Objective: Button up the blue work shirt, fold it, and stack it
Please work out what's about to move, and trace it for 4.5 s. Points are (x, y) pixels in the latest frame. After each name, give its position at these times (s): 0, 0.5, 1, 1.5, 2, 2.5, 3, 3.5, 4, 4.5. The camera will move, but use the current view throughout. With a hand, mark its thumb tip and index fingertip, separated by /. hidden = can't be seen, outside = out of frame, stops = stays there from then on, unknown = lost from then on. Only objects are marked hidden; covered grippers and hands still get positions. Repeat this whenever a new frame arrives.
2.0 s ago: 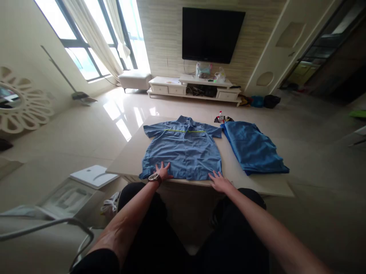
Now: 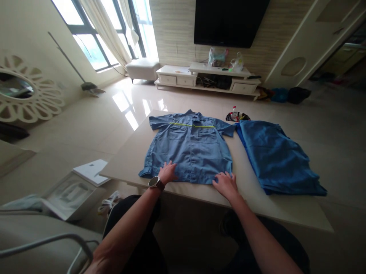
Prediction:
left hand: (177, 179)/(177, 166) (180, 170)/(184, 167) (192, 176)/(191, 173) (196, 175)/(194, 173) (189, 173)/(192, 171) (187, 170)/(189, 167) (185, 170)/(190, 166) (179, 159)/(181, 153) (177, 153)/(179, 149) (180, 151)/(181, 147)
right hand: (214, 179)/(215, 178) (190, 181)/(189, 177) (204, 167)/(202, 167) (211, 160)/(210, 160) (209, 162)/(205, 159) (213, 159)/(211, 155) (218, 155)/(219, 152) (227, 153)/(228, 150) stops

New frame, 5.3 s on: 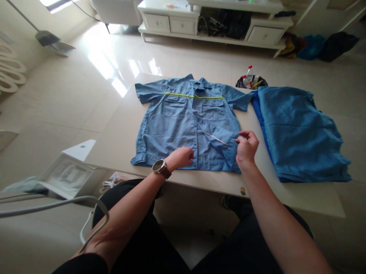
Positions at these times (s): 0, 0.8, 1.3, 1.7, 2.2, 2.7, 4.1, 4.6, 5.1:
left hand: (190, 161)/(192, 161) (197, 161)/(196, 161) (199, 159)/(200, 159) (197, 159)/(199, 153) (197, 159)/(199, 151) (197, 157)/(199, 150) (201, 153)/(196, 143) (200, 156)/(199, 145) (199, 156)/(200, 145)
right hand: (238, 139)/(238, 134) (209, 149)/(211, 145) (203, 155)/(203, 152) (202, 155)/(200, 155) (202, 153)/(200, 153) (201, 154)/(200, 156) stops

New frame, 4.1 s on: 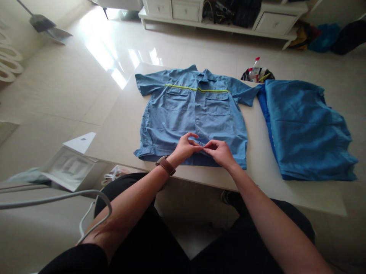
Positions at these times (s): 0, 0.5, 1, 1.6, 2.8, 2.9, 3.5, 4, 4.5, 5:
left hand: (203, 149)/(199, 138) (202, 152)/(202, 140) (202, 151)/(203, 140) (202, 151)/(203, 139) (205, 149)/(200, 138) (205, 148)/(200, 138) (199, 151)/(202, 142) (196, 161)/(195, 151) (188, 160)/(195, 146) (185, 155)/(192, 157)
right hand: (202, 149)/(204, 150) (203, 150)/(204, 153) (204, 149)/(205, 151) (204, 149)/(206, 150) (204, 144)/(208, 147) (204, 143)/(208, 147) (204, 147)/(207, 149) (204, 162)/(201, 158) (203, 161)/(193, 150) (206, 157)/(202, 156)

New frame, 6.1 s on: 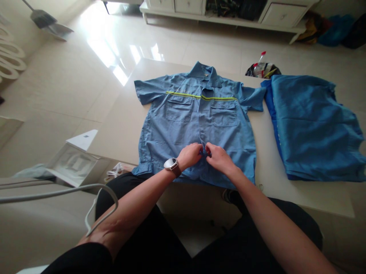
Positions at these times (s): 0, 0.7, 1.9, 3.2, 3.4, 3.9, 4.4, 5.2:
left hand: (199, 154)/(202, 153) (200, 152)/(204, 153) (208, 146)/(203, 146) (206, 144)/(195, 138) (206, 142)/(194, 139) (206, 144)/(196, 137) (207, 144)/(200, 140) (207, 139)/(195, 135)
right hand: (210, 156)/(205, 153) (208, 153)/(205, 147) (206, 148)/(205, 145) (207, 146)/(206, 146) (207, 145)/(207, 147) (206, 144)/(208, 148) (209, 142)/(209, 146) (207, 142)/(208, 142)

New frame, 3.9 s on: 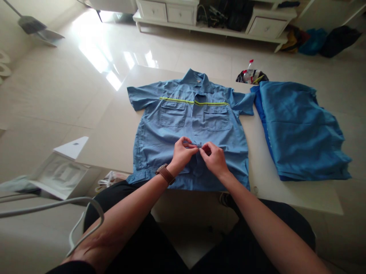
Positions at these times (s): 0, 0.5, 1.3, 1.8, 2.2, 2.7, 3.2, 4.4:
left hand: (200, 149)/(191, 143) (201, 149)/(194, 145) (201, 144)/(189, 141) (200, 145)/(188, 142) (200, 146)/(189, 142) (202, 147)/(191, 142) (203, 148)/(194, 143) (198, 153)/(195, 156)

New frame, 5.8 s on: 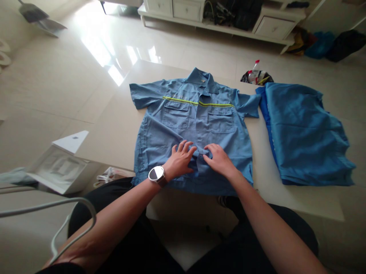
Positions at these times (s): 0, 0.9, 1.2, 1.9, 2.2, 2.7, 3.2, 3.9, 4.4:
blue work shirt with yellow stripe: (196, 133) (196, 136) (198, 141) stops
left hand: (192, 169)/(197, 149) (189, 158)/(193, 148) (191, 160)/(192, 160) (198, 153)/(200, 153) (202, 153)/(204, 151) (202, 151)/(205, 151) (199, 150)/(204, 150) (202, 149)/(208, 148) (203, 150)/(205, 143)
right hand: (204, 155)/(203, 151) (209, 155)/(209, 149) (208, 154)/(209, 149) (211, 155)/(208, 153) (212, 156)/(209, 151) (211, 155)/(209, 150) (206, 154)/(205, 147) (207, 151)/(207, 144) (207, 151)/(208, 143)

